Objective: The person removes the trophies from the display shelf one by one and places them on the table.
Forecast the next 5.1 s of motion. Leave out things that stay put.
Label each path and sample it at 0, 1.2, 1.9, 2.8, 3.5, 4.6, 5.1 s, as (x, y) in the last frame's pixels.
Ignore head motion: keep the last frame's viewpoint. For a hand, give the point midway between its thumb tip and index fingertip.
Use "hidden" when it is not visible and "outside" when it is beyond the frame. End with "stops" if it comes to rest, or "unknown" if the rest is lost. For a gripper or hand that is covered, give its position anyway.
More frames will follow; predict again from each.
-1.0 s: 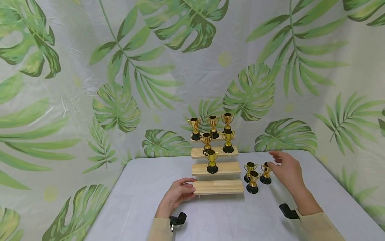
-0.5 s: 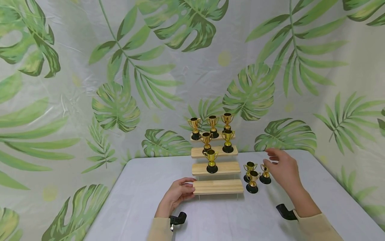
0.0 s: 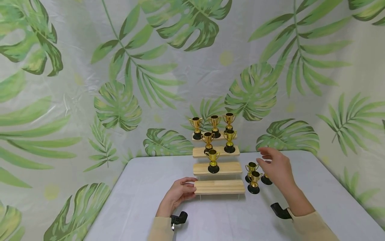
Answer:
right hand: (260, 154) (234, 154) (223, 153) (214, 152) stops

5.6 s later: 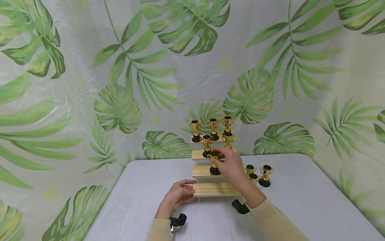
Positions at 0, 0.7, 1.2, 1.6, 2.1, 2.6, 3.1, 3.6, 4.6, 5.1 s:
small yellow-gold trophy with black base: (215, 163) (223, 160) (231, 159) (237, 156) (248, 156) (260, 157) (269, 163) (274, 171) (275, 183) (273, 186)
right hand: (213, 154) (222, 152) (230, 149) (237, 147) (247, 146) (259, 148) (268, 154) (273, 161) (273, 174) (272, 177)

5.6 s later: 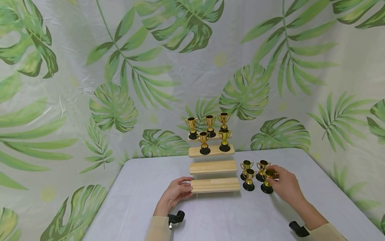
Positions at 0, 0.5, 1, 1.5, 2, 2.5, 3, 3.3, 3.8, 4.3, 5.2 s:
right hand: (267, 173) (267, 172) (268, 173) (269, 172) (269, 172) (271, 171) (272, 168) (272, 166) (267, 161) (258, 155) (247, 144)

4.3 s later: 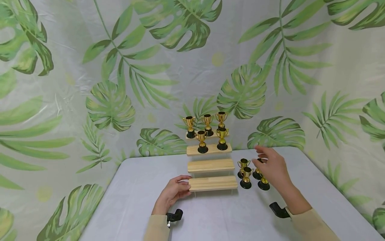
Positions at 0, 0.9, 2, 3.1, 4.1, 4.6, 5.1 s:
small yellow-gold trophy with black base: (222, 139) (222, 139) (222, 139) (222, 140) (222, 140) (224, 140) (229, 144)
right hand: (255, 154) (244, 143) (230, 132) (222, 131) (222, 131) (223, 131) (227, 135)

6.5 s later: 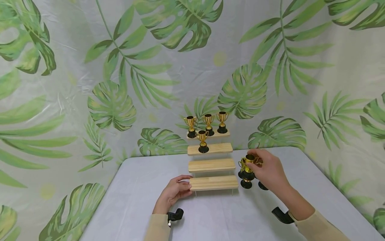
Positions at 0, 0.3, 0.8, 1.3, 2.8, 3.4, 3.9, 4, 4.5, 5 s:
small yellow-gold trophy with black base: (250, 167) (251, 171) (252, 180) (251, 187) stops
right hand: (249, 159) (252, 163) (254, 171) (252, 178) (254, 176) (253, 166) (244, 156) (243, 155) (232, 147) (219, 139)

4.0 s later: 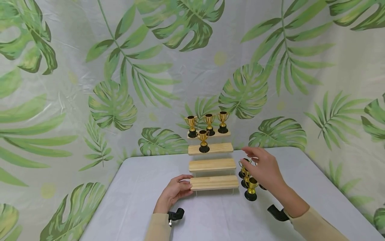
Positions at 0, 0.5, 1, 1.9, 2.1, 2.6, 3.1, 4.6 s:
right hand: (244, 155) (233, 147) (220, 138) (206, 132) (204, 133) (202, 134) (202, 134) (210, 134)

